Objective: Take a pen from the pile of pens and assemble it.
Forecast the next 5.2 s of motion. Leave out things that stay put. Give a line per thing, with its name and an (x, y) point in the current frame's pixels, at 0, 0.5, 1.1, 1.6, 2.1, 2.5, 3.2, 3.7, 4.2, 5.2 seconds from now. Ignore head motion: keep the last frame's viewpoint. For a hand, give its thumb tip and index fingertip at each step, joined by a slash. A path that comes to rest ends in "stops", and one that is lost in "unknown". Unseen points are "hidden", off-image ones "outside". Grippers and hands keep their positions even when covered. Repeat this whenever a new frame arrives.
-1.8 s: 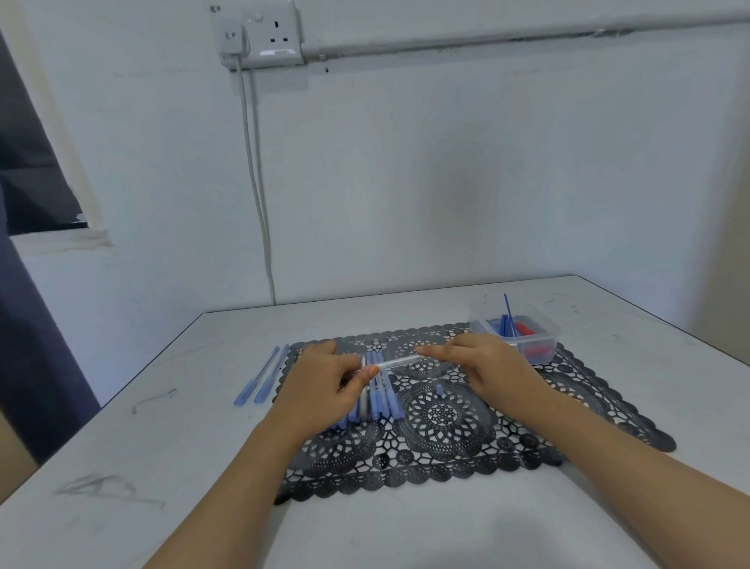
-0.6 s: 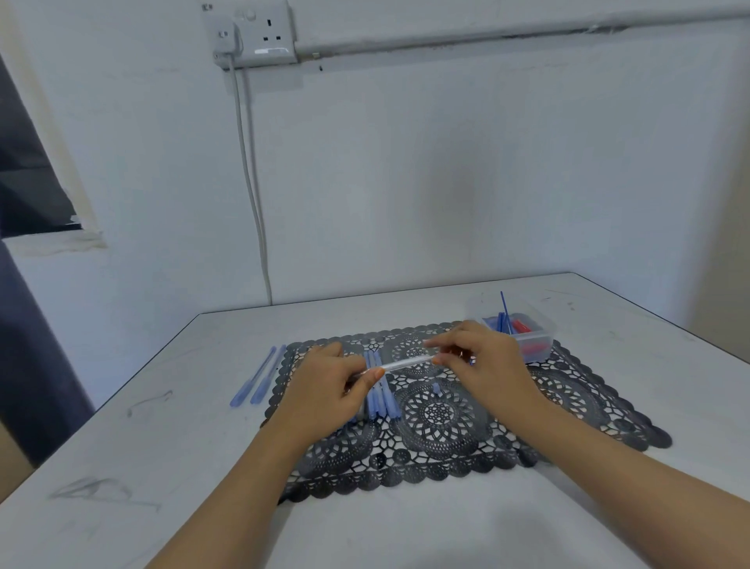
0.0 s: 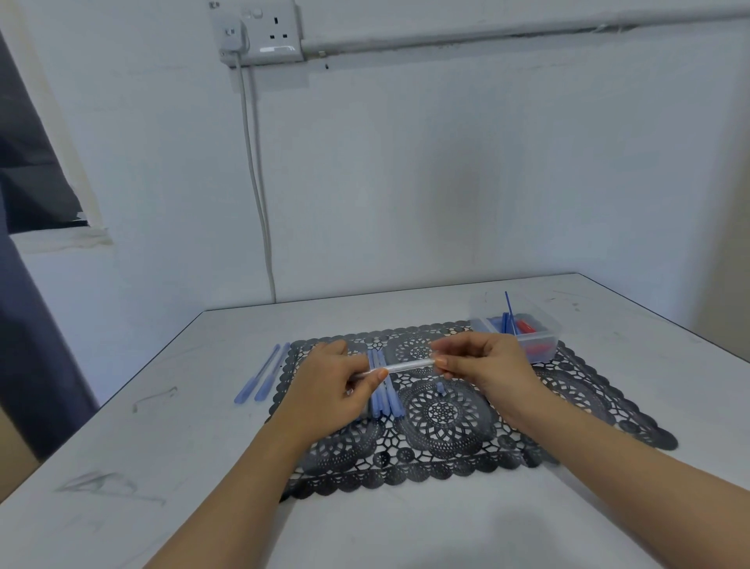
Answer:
clear pen with grey cap: (388, 370) (380, 361) (381, 363) (386, 367) (389, 369) (396, 370) (396, 368) (392, 363) (396, 367) (370, 349)
small bluish pen tip: (439, 387) (439, 387) (438, 370) (437, 356) (436, 359) (442, 358) hidden hidden hidden hidden
left hand: (383, 369)/(352, 391) (375, 362)/(344, 386) (377, 363)/(346, 387) (384, 368)/(353, 389) (387, 371)/(357, 393) (390, 372)/(360, 395) (391, 370)/(362, 392) (385, 365)/(360, 389) (392, 368)/(361, 389) (367, 352)/(353, 371)
right hand: (437, 366)/(433, 349) (439, 370)/(424, 358) (445, 385)/(423, 387) (443, 359)/(430, 341) (436, 363)/(428, 344) (439, 349)/(426, 345) (440, 343)/(441, 375) (436, 349)/(430, 362) (439, 344)/(443, 377) (418, 365)/(413, 377)

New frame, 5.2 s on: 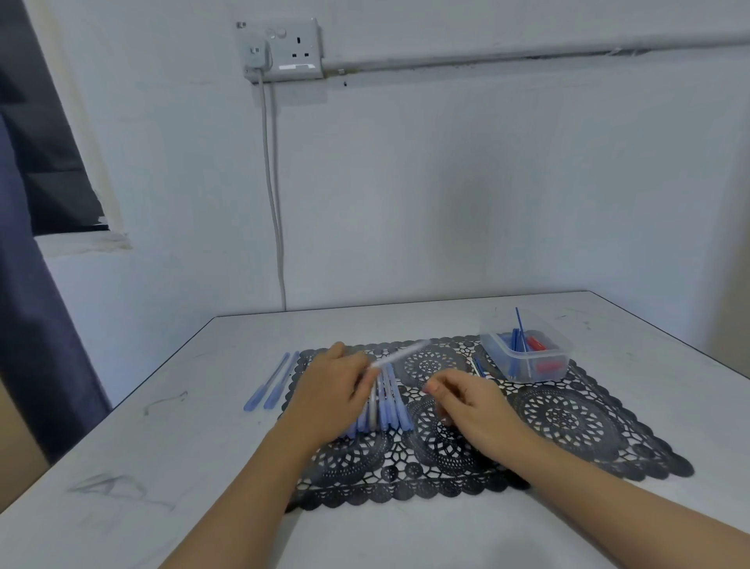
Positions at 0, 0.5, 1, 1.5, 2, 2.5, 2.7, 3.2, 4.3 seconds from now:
clear pen with grey cap: (382, 361) (292, 360) (289, 374) (290, 366) (290, 366) (287, 381) stops
clear pen with blue cap: (398, 399) (398, 399) (412, 396) (424, 403) (427, 382) (439, 376) (438, 382) (418, 370) (409, 382)
left hand: (378, 364)/(363, 383) (280, 377)/(282, 366) (277, 389)/(280, 389) (276, 390)/(279, 374) (287, 377)/(287, 365) (425, 403)/(414, 371) (426, 393)/(417, 384) (393, 371)/(391, 375) (410, 372)/(373, 410)
right hand: (429, 380)/(423, 391) (403, 412)/(389, 395) (410, 410)/(420, 414) (440, 409)/(420, 384) (442, 395)/(426, 376) (430, 390)/(436, 374) (420, 397)/(429, 386) (439, 376)/(433, 365) (449, 381)/(444, 379)

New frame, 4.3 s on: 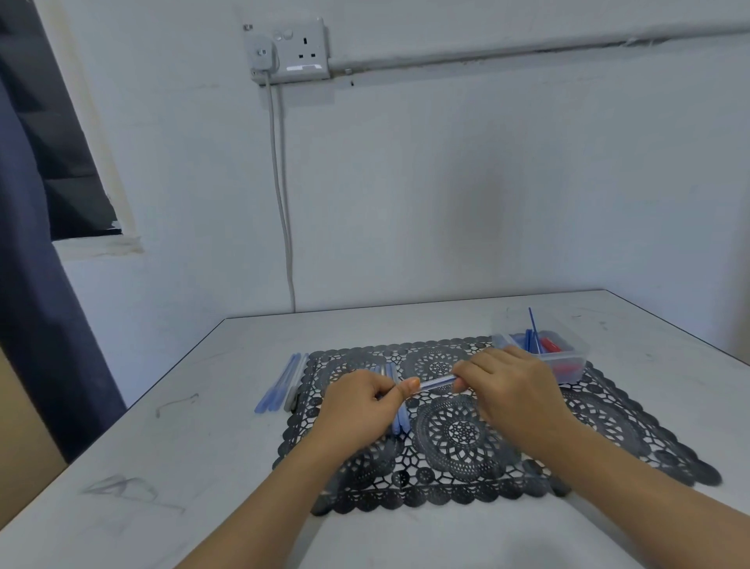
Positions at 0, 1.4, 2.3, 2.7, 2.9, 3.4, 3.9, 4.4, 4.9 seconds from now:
clear pen with blue cap: (420, 386) (417, 384) (418, 393) (419, 393) (417, 392) (414, 391) (413, 389) (414, 389) (405, 377)
left hand: (420, 374)/(383, 414) (418, 375)/(379, 410) (419, 381)/(384, 406) (420, 381)/(387, 406) (418, 380)/(384, 407) (417, 382)/(376, 409) (416, 381)/(379, 410) (413, 382)/(376, 411) (406, 374)/(365, 403)
right hand: (461, 384)/(456, 382) (458, 375)/(450, 377) (456, 392)/(446, 376) (456, 394)/(445, 389) (460, 401)/(451, 383) (457, 392)/(441, 379) (456, 388)/(448, 389) (469, 386)/(445, 383) (460, 365)/(442, 347)

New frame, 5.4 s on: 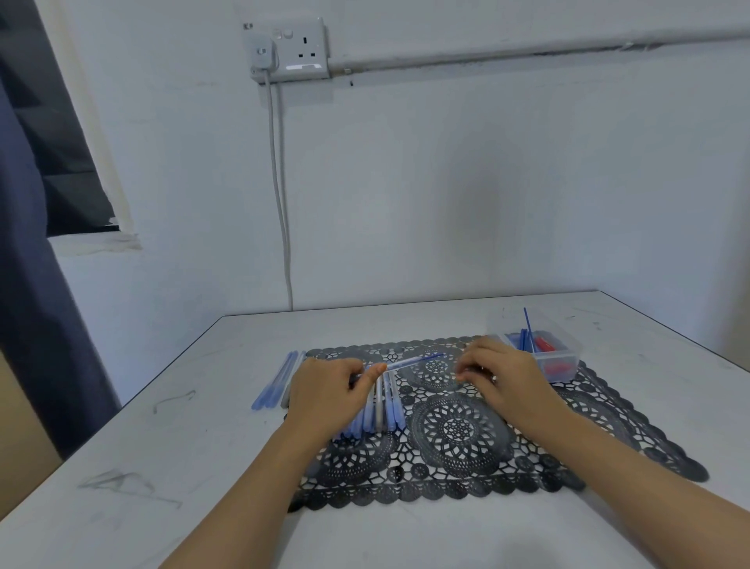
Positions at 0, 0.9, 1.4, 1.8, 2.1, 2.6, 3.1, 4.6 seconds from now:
clear pen with blue cap: (383, 367) (354, 357) (398, 377) (401, 379) (403, 383) (400, 384) (394, 380) (386, 377)
small bluish pen tip: (459, 375) (461, 406) stops
thin blue ink refill: (427, 358) (395, 337) (437, 365) (433, 370) (437, 377) (446, 378) (453, 371) (496, 401)
left hand: (387, 365)/(349, 393) (360, 343)/(342, 376) (397, 366)/(366, 399) (403, 369)/(370, 402) (405, 373)/(374, 405) (402, 375)/(369, 404) (394, 373)/(361, 401) (386, 368)/(353, 397)
right hand: (464, 380)/(459, 378) (449, 407)/(432, 388) (463, 371)/(442, 356) (452, 384)/(427, 348) (447, 386)/(428, 360) (463, 380)/(448, 374) (476, 381)/(462, 372) (492, 380)/(474, 381)

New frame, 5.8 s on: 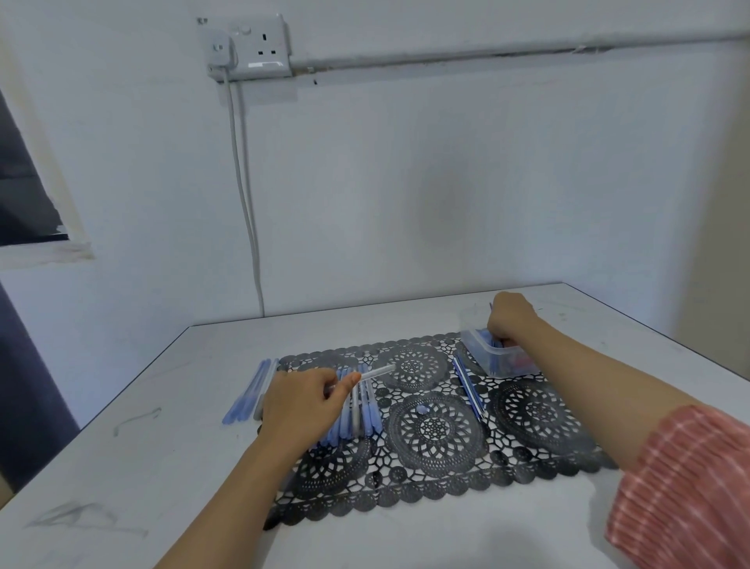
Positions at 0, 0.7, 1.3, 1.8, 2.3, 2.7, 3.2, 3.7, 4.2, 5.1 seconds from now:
clear pen with blue cap: (359, 377) (357, 377) (355, 376) (361, 376) (363, 377) (364, 379) (365, 380) (367, 380) (369, 381) (378, 383)
thin blue ink refill: (493, 311) (452, 340) (400, 359) hidden hidden hidden (415, 367) (426, 364) (417, 369) (398, 378)
left hand: (357, 368)/(325, 401) (357, 368)/(326, 401) (355, 370)/(318, 402) (358, 374)/(322, 403) (360, 373)/(324, 404) (360, 375)/(324, 404) (362, 375)/(328, 404) (362, 375)/(331, 406) (367, 376)/(333, 407) (378, 379)/(343, 411)
right hand: (502, 326)/(499, 324) (445, 344)/(442, 335) (457, 372)/(403, 348) (454, 375)/(401, 352) (455, 376)/(402, 354) (452, 379)/(401, 355) (430, 369)/(413, 357) (424, 363)/(438, 356) (431, 363)/(427, 357) (440, 370)/(422, 363)

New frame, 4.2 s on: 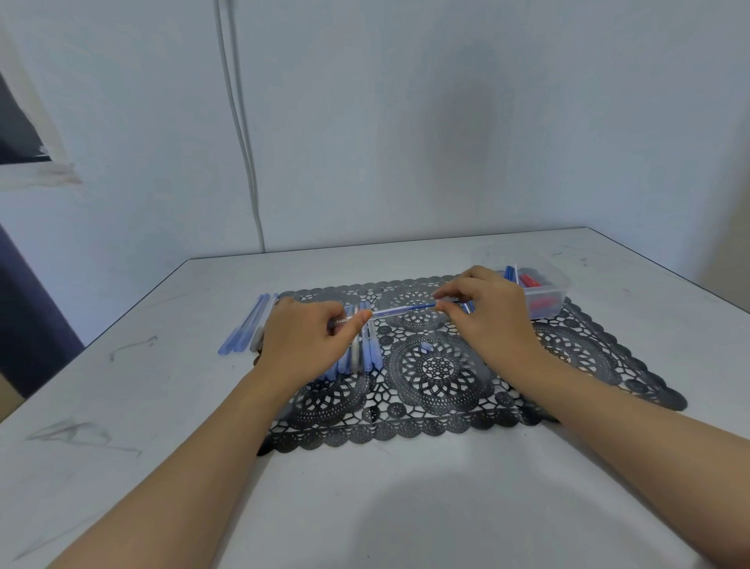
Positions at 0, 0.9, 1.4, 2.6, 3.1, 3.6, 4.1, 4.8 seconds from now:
small bluish pen tip: (427, 346) (427, 346) hidden (426, 307) (425, 304) (425, 308) hidden hidden
thin blue ink refill: (422, 306) (401, 313) hidden hidden hidden hidden hidden hidden
right hand: (438, 300)/(434, 294) (447, 308)/(428, 298) (410, 345)/(402, 333) (430, 306)/(423, 296) (429, 311)/(421, 296) (427, 305)/(418, 295) (425, 299)/(425, 319) (426, 297)/(434, 325)

